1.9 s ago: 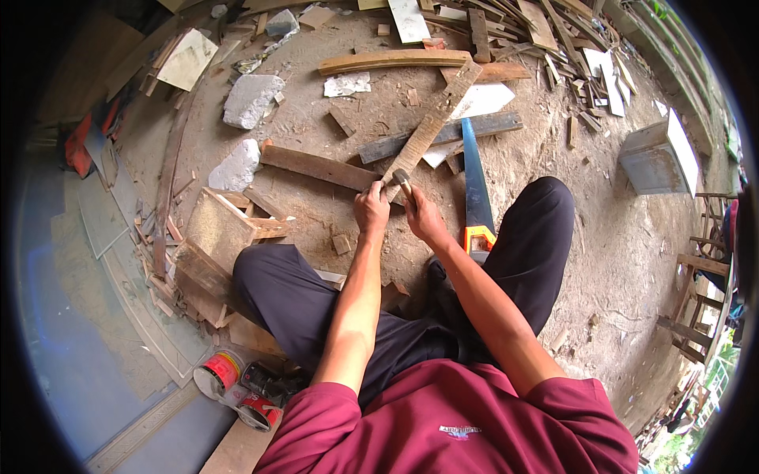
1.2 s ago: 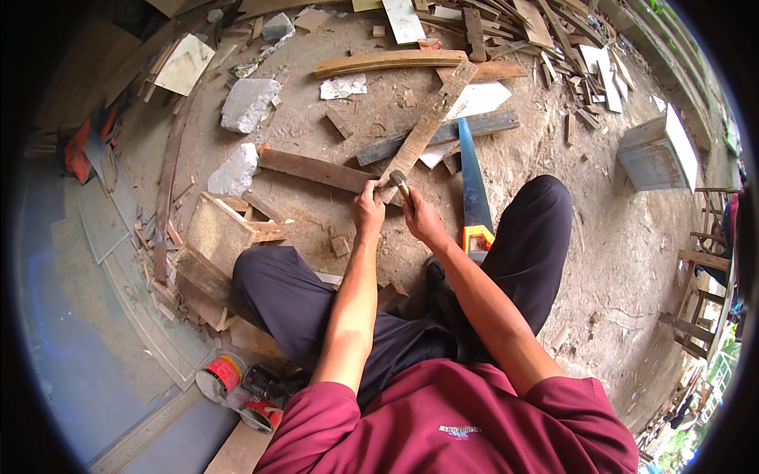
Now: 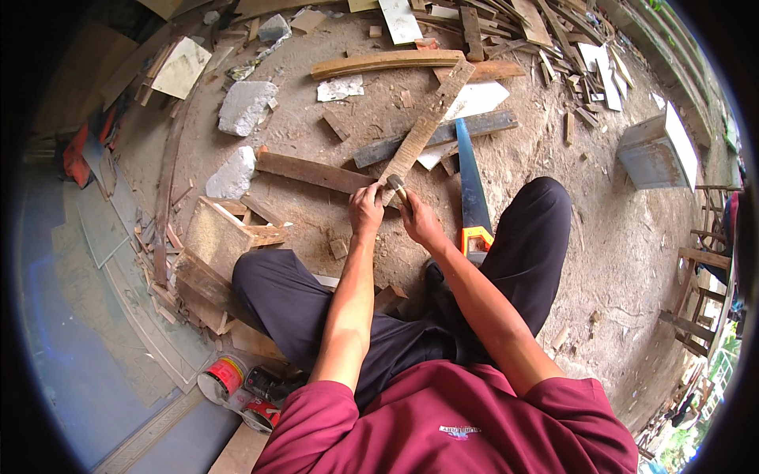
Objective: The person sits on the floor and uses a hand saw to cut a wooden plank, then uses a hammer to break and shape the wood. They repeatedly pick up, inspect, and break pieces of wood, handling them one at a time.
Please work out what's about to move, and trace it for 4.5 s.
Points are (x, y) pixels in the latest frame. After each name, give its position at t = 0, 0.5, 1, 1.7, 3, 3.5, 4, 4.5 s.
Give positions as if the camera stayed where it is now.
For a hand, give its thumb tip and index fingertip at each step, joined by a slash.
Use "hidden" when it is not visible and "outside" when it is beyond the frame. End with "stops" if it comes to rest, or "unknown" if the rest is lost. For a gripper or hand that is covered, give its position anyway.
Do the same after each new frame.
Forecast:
light rough wooden plank: (426, 127) (424, 129) (424, 129) (425, 125) (422, 131) (421, 128) (425, 128) (407, 121)
claw hammer with wooden handle: (403, 198) (405, 201) (405, 198) (400, 205) (402, 204) (405, 202) (405, 206) (438, 192)
left hand: (380, 190)/(379, 184) (380, 194)/(379, 190) (381, 195)/(379, 189) (382, 196)/(381, 192) (395, 200)/(376, 185) (395, 202)/(377, 189) (398, 203)/(380, 192) (377, 169)/(375, 183)
right hand: (401, 206)/(405, 191) (401, 211)/(406, 194) (404, 212)/(409, 199) (397, 217)/(407, 216) (398, 215)/(408, 214) (400, 216)/(408, 215) (401, 219)/(411, 218) (430, 193)/(430, 207)

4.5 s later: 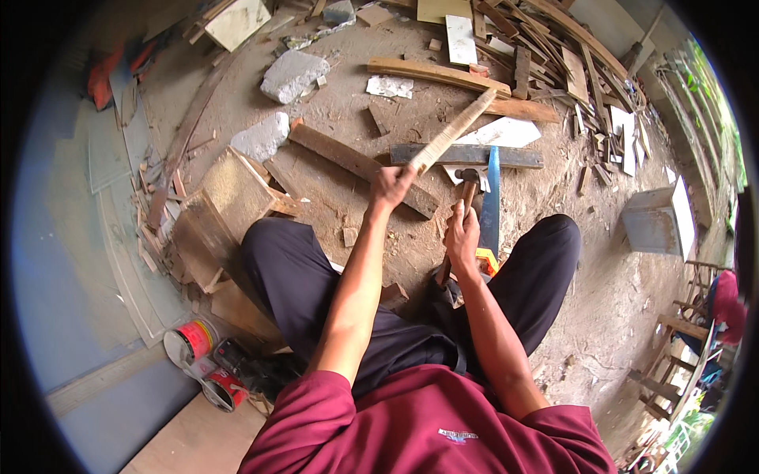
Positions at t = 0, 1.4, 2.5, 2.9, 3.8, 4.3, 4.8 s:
light rough wooden plank: (452, 133) (438, 131) (433, 137) (440, 140) (453, 156) (453, 154) (453, 146)
claw hammer with wooden handle: (465, 205) (423, 187) (460, 210) (445, 240) (447, 247) stops
thick brown wooden beam: (394, 295) (394, 295) (394, 295) (393, 295) (391, 294) (377, 295) (357, 259)
left hand: (414, 169)/(405, 182) (374, 162)/(396, 171) (380, 171)/(403, 181) (393, 177)/(409, 185) (401, 293)/(395, 279) (378, 292)/(381, 278) (340, 239)/(350, 205)
right hand: (459, 203)/(453, 216) (414, 199)/(417, 199) (453, 203)/(457, 214) (445, 196)/(460, 194) (432, 174)/(433, 182) (436, 170)/(435, 183) (427, 171)/(427, 181)

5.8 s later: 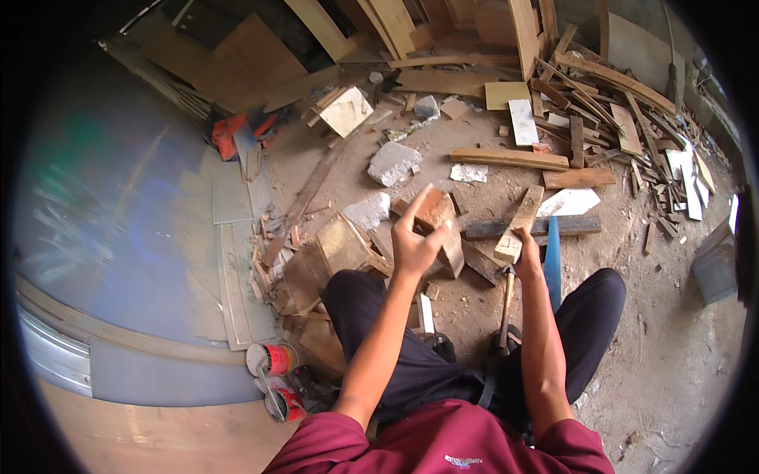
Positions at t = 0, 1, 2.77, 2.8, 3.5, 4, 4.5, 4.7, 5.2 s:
light rough wooden plank: (521, 222) (515, 226) (514, 231) (514, 232) (513, 230) (513, 230) (512, 232) (524, 224) (545, 214)
thick brown wooden beam: (444, 231) (420, 243) (412, 270) (414, 272) (423, 255) (411, 264) (404, 259) (395, 243) (421, 231)
left hand: (446, 224)/(430, 185) (424, 236)/(410, 223) (414, 270)/(398, 241) (415, 269)/(402, 242) (447, 247)/(418, 218) (430, 267)/(390, 219) (370, 240)/(371, 220) (277, 255)/(297, 228) (298, 273)/(313, 243)
right hand: (517, 228)/(510, 229) (509, 231)/(502, 235) (506, 238)/(502, 243) (506, 238)/(502, 243) (507, 234)/(501, 237) (506, 233)/(501, 236) (510, 232)/(504, 235) (526, 226)/(517, 226) (555, 201)/(540, 194)

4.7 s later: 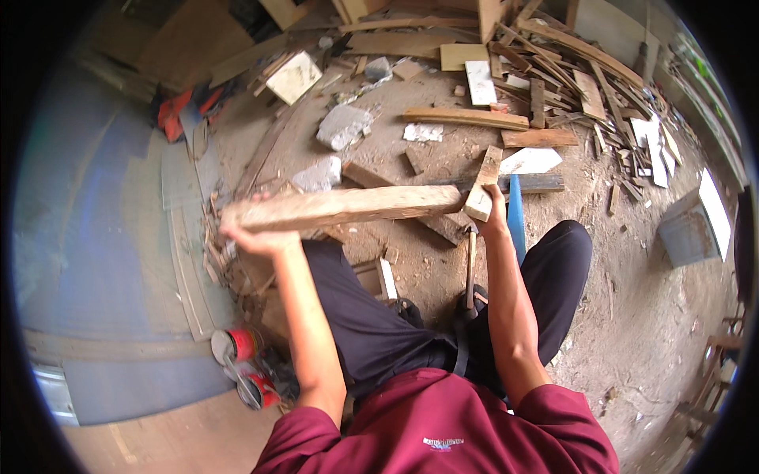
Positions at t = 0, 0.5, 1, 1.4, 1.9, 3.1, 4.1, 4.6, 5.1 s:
light rough wooden plank: (485, 182) (509, 171) (546, 116) (533, 146) (491, 148) (507, 131) (476, 128) (464, 127) (430, 121)
thick brown wooden beam: (350, 206) (376, 193) (437, 182) (443, 218) (423, 217) hidden hidden hidden hidden
left hand: (225, 232)/(244, 200) (250, 249)/(263, 215) (367, 222)/(378, 206) (403, 244)/(412, 233) (409, 235)/(421, 230) (460, 200)/(416, 165) (399, 191)/(384, 150) (386, 188)/(373, 162) (360, 181)/(355, 160)
right hand: (488, 184)/(477, 184) (520, 158)/(504, 151) (560, 108)/(528, 96) (550, 137)/(527, 128) (501, 144)/(478, 140) (488, 143)/(491, 146) (453, 143)/(468, 151) (443, 143)/(457, 148) (464, 249)/(488, 245)

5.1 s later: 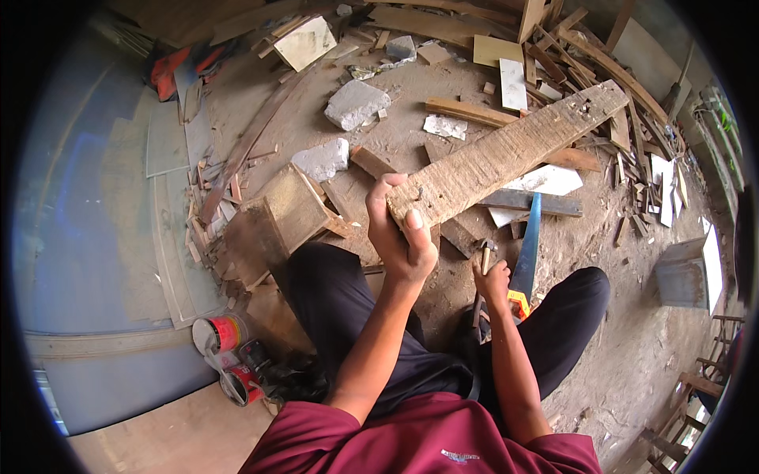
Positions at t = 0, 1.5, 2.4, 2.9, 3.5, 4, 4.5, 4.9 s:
light rough wooden plank: (510, 152) (538, 163) (529, 175) (551, 172) (537, 179) (543, 179) (551, 183) (547, 186)
claw hammer with wooden handle: (483, 273) (515, 213) (629, 170) (539, 225) (641, 156) (695, 168) (576, 215) (558, 228)
left hand: (411, 211)/(399, 175) (453, 211)/(431, 174) (452, 216)/(429, 183) (447, 215)/(430, 182) (443, 228)/(423, 189) (445, 224)/(427, 189) (433, 240)/(422, 191) (478, 268)/(433, 195)
right hand: (475, 263)/(499, 261) (555, 263)/(552, 254) (613, 243)/(590, 239) (575, 276)/(575, 262) (633, 246)/(612, 239) (626, 244)/(603, 237) (562, 304)/(564, 291) (567, 304)/(568, 292)

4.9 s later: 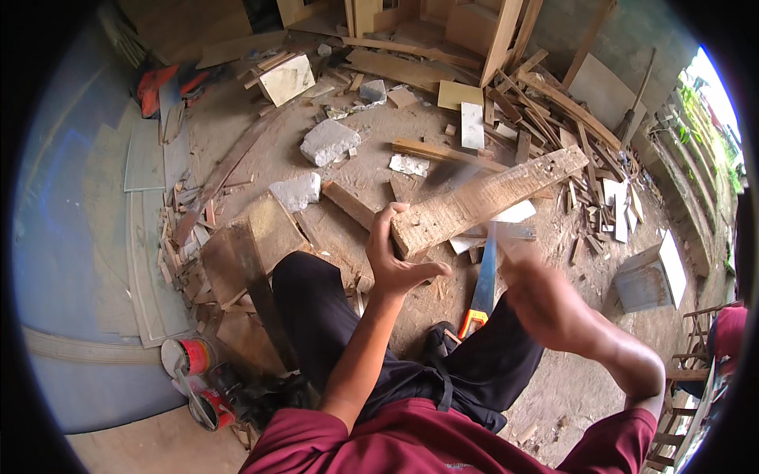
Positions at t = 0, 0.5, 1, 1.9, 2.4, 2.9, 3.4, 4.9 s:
light rough wooden plank: (492, 198) (486, 198) (485, 202) (493, 198) (488, 199) (493, 197) (451, 148) (477, 184)
claw hammer with wooden handle: (500, 219) (479, 233) (537, 182) (506, 219) (485, 217) (533, 201) (454, 293) (440, 331)
left hand: (441, 265)/(402, 211) (434, 242)/(398, 210) (438, 243)/(401, 211) (442, 242)/(404, 209) (436, 240)/(400, 207) (429, 236)/(398, 199) (317, 184)/(329, 160) (428, 231)/(401, 204)
right hand: (517, 280)/(516, 273) (507, 282)/(516, 275) (536, 251)/(531, 253) (509, 281)/(513, 273) (515, 264)/(524, 265) (528, 250)/(527, 260) (444, 295)/(449, 300) (531, 147)/(519, 140)

